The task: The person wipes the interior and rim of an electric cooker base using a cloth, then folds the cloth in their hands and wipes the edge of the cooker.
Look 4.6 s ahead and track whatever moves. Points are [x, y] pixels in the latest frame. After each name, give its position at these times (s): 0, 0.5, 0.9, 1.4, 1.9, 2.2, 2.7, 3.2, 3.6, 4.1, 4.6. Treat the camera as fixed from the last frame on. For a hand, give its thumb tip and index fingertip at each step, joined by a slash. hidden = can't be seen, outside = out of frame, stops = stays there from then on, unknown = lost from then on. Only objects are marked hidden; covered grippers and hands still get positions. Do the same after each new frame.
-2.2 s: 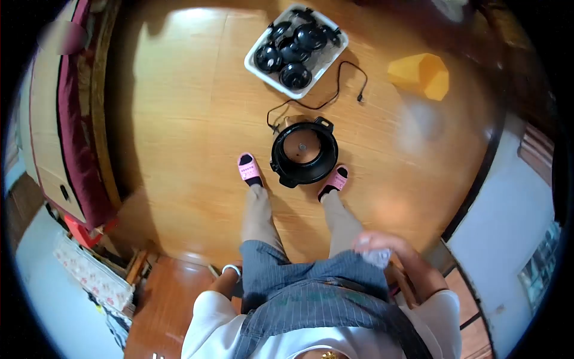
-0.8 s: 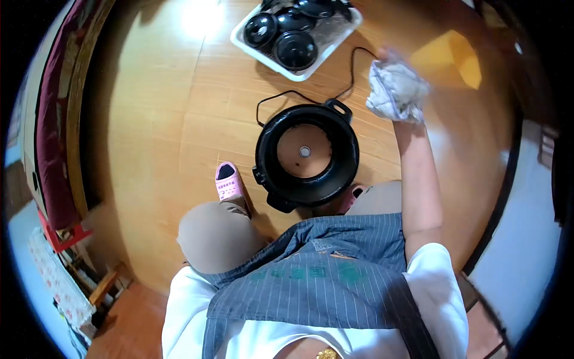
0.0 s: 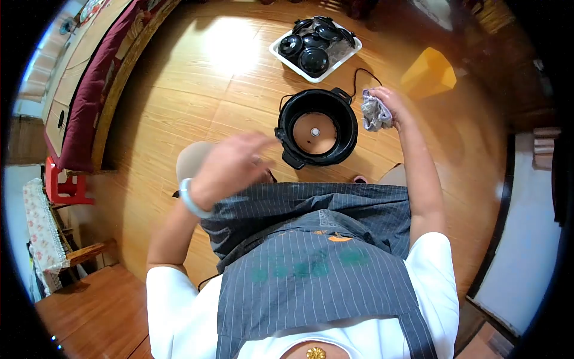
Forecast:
grey-white cloth: [376, 111] [384, 149] [377, 140] [365, 125] [362, 133] [356, 136] [358, 132] [354, 118] [358, 123] [358, 127] [361, 130]
left hand: [268, 164]/[274, 142] [297, 213]/[310, 201] [334, 172]/[335, 174] [307, 141]/[304, 141] [282, 133]/[267, 137] [274, 130]/[271, 137] [271, 128]/[274, 133] [279, 132]/[273, 141] [288, 130]/[278, 136] [292, 144]/[274, 137] [292, 144]/[276, 137]
right hand: [370, 91]/[366, 91] [372, 132]/[375, 134] [372, 131]/[373, 133] [373, 118]/[374, 118] [365, 122]/[365, 123] [364, 131]/[365, 132] [368, 123]/[368, 122] [355, 117]/[354, 116] [360, 128]/[356, 123] [359, 131]/[358, 127] [358, 140]/[358, 138]

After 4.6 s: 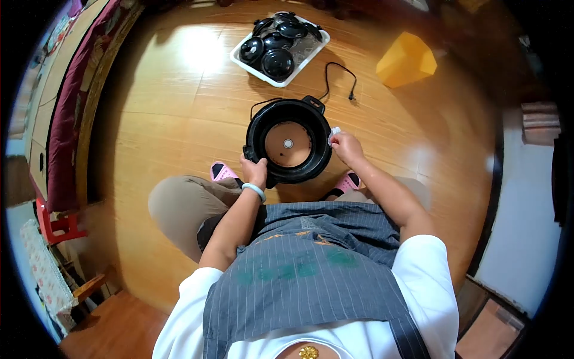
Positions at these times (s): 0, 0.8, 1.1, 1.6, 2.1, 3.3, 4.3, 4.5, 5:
grey-white cloth: [334, 135] [328, 124] [334, 133] [332, 124] [338, 123] [336, 141] [346, 141] [348, 133] [347, 125]
right hand: [332, 145]/[332, 142] [331, 126]/[330, 126] [334, 142]/[332, 143] [332, 121]/[331, 121] [346, 120]/[343, 116] [333, 148]/[333, 147] [358, 137]/[352, 135] [364, 127]/[356, 123] [357, 119]/[353, 109]

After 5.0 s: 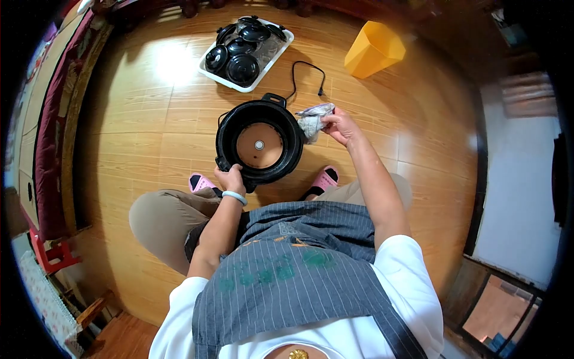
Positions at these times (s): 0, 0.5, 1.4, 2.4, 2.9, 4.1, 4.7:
grey-white cloth: [313, 121] [313, 122] [295, 122] [296, 121] [301, 143] [293, 160] [285, 171]
right hand: [323, 114]/[318, 105] [319, 112]/[319, 105] [300, 126]/[296, 120] [300, 122]/[298, 118] [301, 133]/[302, 137] [294, 159]/[301, 149] [287, 171]/[294, 157]

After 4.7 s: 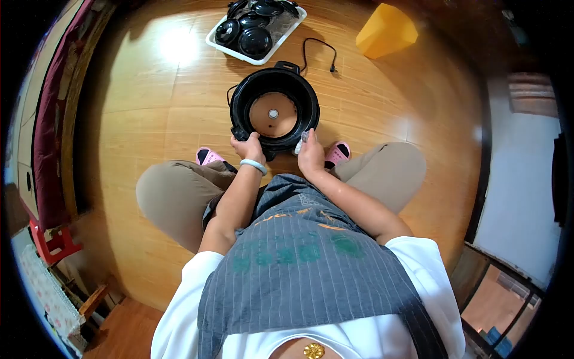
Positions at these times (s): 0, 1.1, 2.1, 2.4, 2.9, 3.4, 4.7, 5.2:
grey-white cloth: [301, 142] [320, 138] [306, 150] [294, 150] [268, 150] [262, 154] [256, 151] [257, 153]
left hand: [257, 134]/[235, 135] [245, 133]/[223, 139] [300, 162]/[294, 163] [294, 161]/[292, 167] [261, 152]/[249, 156] [261, 149]/[245, 151] stops
right hand: [304, 142]/[310, 129] [333, 124]/[322, 114] [310, 147]/[316, 140] [294, 148]/[302, 141] [276, 149]/[284, 140] [269, 151]/[273, 137] [258, 143]/[255, 134] [261, 144]/[257, 135]

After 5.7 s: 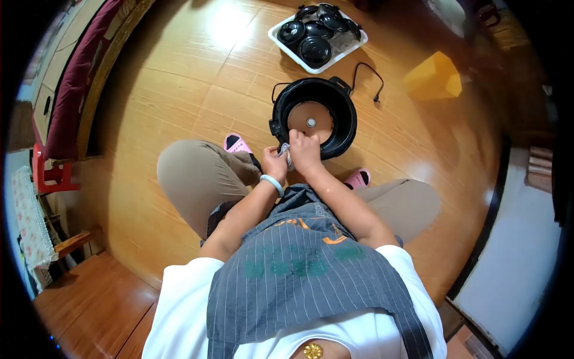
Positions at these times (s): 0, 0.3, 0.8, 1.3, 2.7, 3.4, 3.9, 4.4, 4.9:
grey-white cloth: [286, 153] [291, 156] [288, 160] [306, 159] [301, 167] [294, 166] [293, 163] [294, 163] [306, 167]
left hand: [286, 151]/[276, 148] [287, 154]/[275, 147] [290, 154]/[278, 148] [298, 171]/[289, 170] [293, 170]/[285, 171] [296, 170]/[287, 173] [297, 167]/[287, 172] [298, 169]/[288, 172] [302, 173]/[293, 174]
right hand: [294, 142]/[294, 139] [302, 145]/[304, 140] [289, 141]/[285, 129] [312, 158]/[321, 136] [315, 175]/[310, 157] [312, 169]/[303, 155] [305, 167]/[296, 153] [301, 166]/[296, 152] [313, 169]/[314, 160]

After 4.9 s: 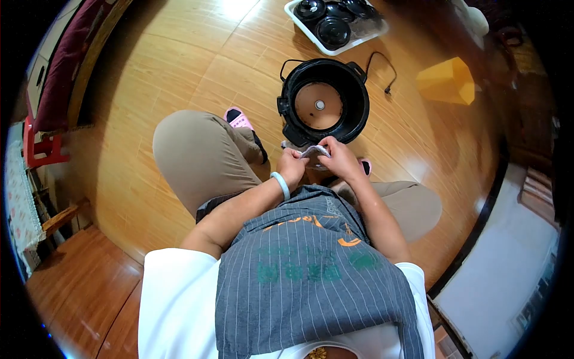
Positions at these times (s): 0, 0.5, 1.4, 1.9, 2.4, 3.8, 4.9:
left hand: [307, 158]/[298, 158] [301, 154]/[294, 152] [310, 140]/[300, 131] [302, 134]/[293, 132] [311, 140]/[297, 132] [309, 140]/[298, 137] [308, 140]/[298, 140]
right hand: [321, 156]/[322, 146] [333, 167]/[334, 160] [318, 167]/[318, 161] [331, 153]/[335, 154] [336, 147]/[347, 147] [328, 159]/[328, 147] [328, 164]/[331, 144]

